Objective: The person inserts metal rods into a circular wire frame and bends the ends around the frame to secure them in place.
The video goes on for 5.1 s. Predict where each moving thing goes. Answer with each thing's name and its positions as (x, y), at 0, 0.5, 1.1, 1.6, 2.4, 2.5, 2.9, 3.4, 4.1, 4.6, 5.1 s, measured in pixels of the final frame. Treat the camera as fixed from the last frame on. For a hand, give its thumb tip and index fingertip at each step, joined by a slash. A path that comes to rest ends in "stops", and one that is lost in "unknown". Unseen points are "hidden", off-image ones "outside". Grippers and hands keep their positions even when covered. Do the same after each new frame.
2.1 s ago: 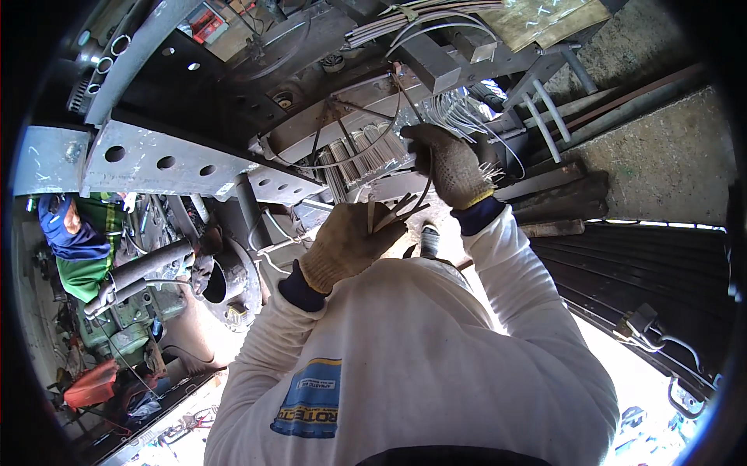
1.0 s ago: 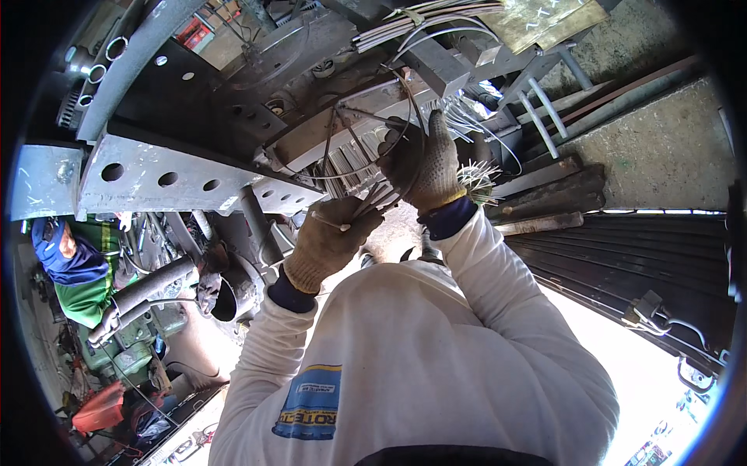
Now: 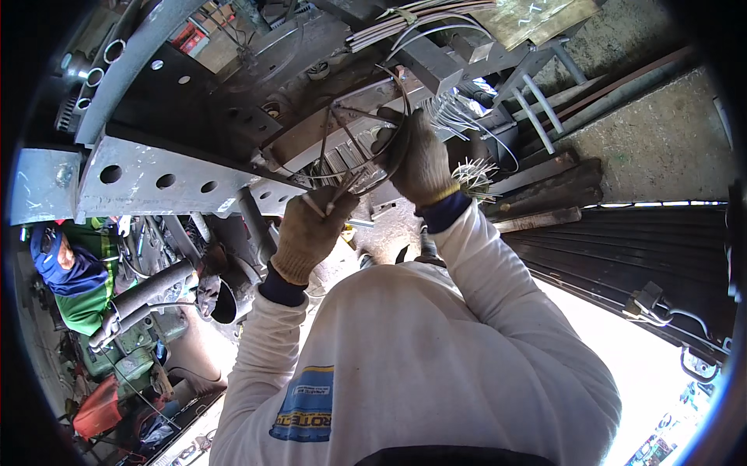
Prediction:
thin curved metal rod: (406, 140) (401, 145) (401, 142) (402, 137) (399, 133) (398, 136) (401, 135) (401, 131) (403, 115) (432, 16) (433, 20)
bunch of short metal rods and bending tools: (335, 199) (329, 202) (331, 208) (337, 203) (316, 186) (315, 186) (339, 199) (332, 186) (316, 213) (300, 236) (301, 232)
left hand: (353, 202)/(347, 203) (338, 203)/(335, 198) (347, 204)/(336, 195) (361, 196)/(345, 193) (340, 183)/(325, 181) (339, 182)/(324, 181) (359, 191)/(340, 192) (353, 184)/(335, 182) (341, 223)/(329, 195) (326, 231)/(322, 216) (330, 226)/(326, 213)
right hand: (422, 112)/(388, 117) (407, 152)/(376, 140) (396, 148)/(381, 167) (404, 133)/(386, 144) (393, 138)/(373, 141) (389, 139)/(372, 140) (399, 133)/(396, 158) (397, 131)/(375, 139) (407, 163)/(413, 162) (465, 11)/(466, 2) (476, 20)/(479, 11)

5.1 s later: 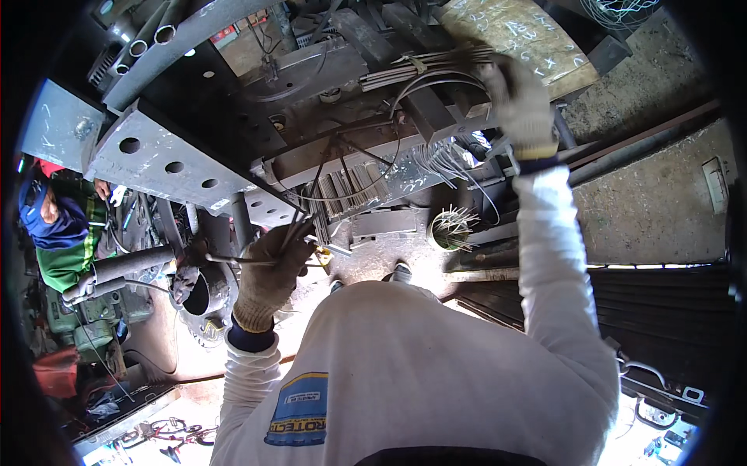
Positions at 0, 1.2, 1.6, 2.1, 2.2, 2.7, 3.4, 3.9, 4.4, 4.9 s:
thin curved metal rod: hidden (432, 177) (431, 174) (429, 171) (430, 172) (430, 170) (423, 178) (403, 182) (409, 187) (397, 183)
bunch of short metal rods and bending tools: (286, 242) (276, 188) (268, 179) (267, 176) (268, 175) (273, 171) (270, 171) (276, 162) stops
left hand: (312, 242)/(311, 231) (284, 174)/(294, 175) (279, 167)/(285, 173) (274, 163)/(279, 174) (275, 162)/(280, 175) (279, 161)/(281, 172) (278, 163)/(281, 169) (284, 163)/(289, 157) (282, 164)/(287, 161) (286, 168)/(290, 165)
right hand: (481, 80)/(486, 72) (418, 235)/(407, 214) (437, 204)/(431, 181) (436, 190)/(428, 176) (437, 191)/(429, 177) (439, 198)/(427, 172) (435, 182)/(417, 175) (400, 190)/(385, 182) (400, 184)/(394, 175) (401, 171)/(386, 169)

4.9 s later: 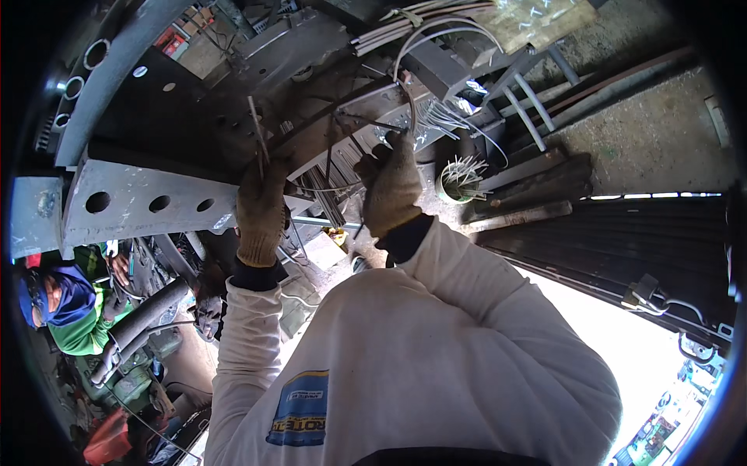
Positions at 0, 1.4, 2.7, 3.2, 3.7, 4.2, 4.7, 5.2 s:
thin curved metal rod: (407, 149) (405, 151) (408, 168) (371, 169) (369, 157) (370, 152) (449, 162) (438, 159)
bunch of short metal rods and bending tools: (264, 163) (263, 171) (321, 201) (340, 234) (354, 237) (363, 232) (383, 219) (396, 234)
left hand: (281, 166)/(283, 160) (275, 168)/(277, 161) (348, 209)/(336, 205) (363, 239)/(357, 240) (370, 250)/(375, 244) (362, 250)/(381, 239) (402, 226)/(394, 198) (418, 244)/(410, 235)
right hand: (410, 136)/(390, 137) (402, 148)/(385, 147) (381, 190)/(368, 189) (362, 253)/(360, 244) (382, 250)/(386, 239) (392, 235)/(390, 208) (439, 145)/(419, 142) (428, 135)/(411, 135)

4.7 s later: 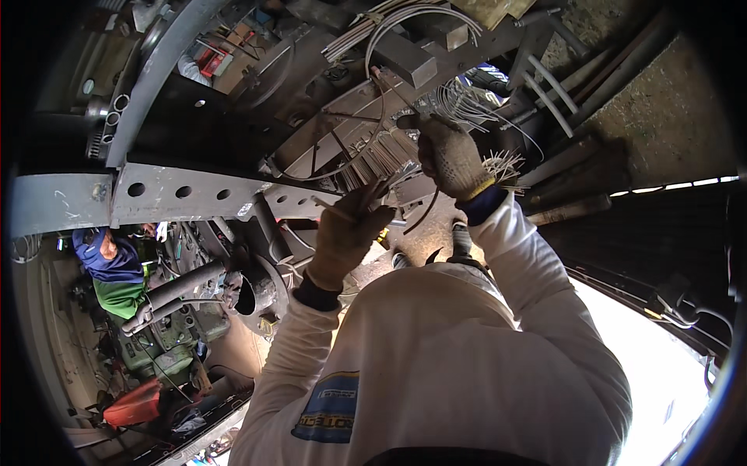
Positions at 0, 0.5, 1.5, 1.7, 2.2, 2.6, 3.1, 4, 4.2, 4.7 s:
thin curved metal rod: (433, 149) (425, 147) (418, 141) (414, 140) (393, 137) (398, 138) (385, 138) (383, 137) (382, 138) (384, 132)
bunch of short metal rods and bending tools: (366, 205) (385, 221) (378, 219) (372, 218) (334, 213) (341, 203) (337, 199) (319, 189) (331, 196) (332, 188)
left hand: (383, 211)/(379, 187) (405, 231)/(402, 223) (393, 229)/(391, 231) (387, 232)/(385, 229) (351, 213)/(347, 222) (356, 208)/(351, 216) (348, 205)/(337, 191) (329, 187)/(320, 182) (335, 195)/(326, 190) (334, 186)/(325, 181)
right hand: (419, 133)/(401, 133) (412, 126)/(394, 127) (412, 116)/(389, 121) (418, 106)/(370, 128) (410, 113)/(377, 126) (413, 107)/(372, 120) (408, 112)/(372, 121) (377, 145)/(362, 145) (380, 140)/(361, 143) (383, 138)/(362, 142)

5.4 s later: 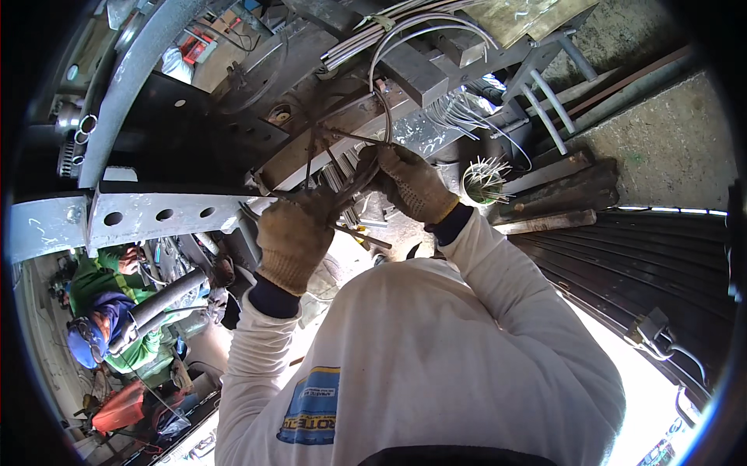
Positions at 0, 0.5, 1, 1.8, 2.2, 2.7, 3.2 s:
thin curved metal rod: (384, 149) (383, 151) (372, 160) (419, 34) (402, 40) stops
thin metal rod: hidden hidden hidden hidden hidden (435, 212) (438, 151)
bunch of short metal rods and bending tools: (330, 209) (331, 211) (275, 255) (289, 261) (290, 233) (309, 212) (245, 186)
left hand: (340, 204)/(323, 204) (343, 213)/(327, 204) (295, 248)/(290, 239) (311, 253)/(312, 246) (307, 223)/(318, 230) (335, 218)/(331, 197) (257, 184)/(264, 181)
right hand: (385, 148)/(362, 154) (374, 152)/(370, 179) (350, 206)/(351, 217) (446, 9)/outside (408, 124)/(415, 87) (440, 233)/(429, 212) (465, 189)/(455, 169)

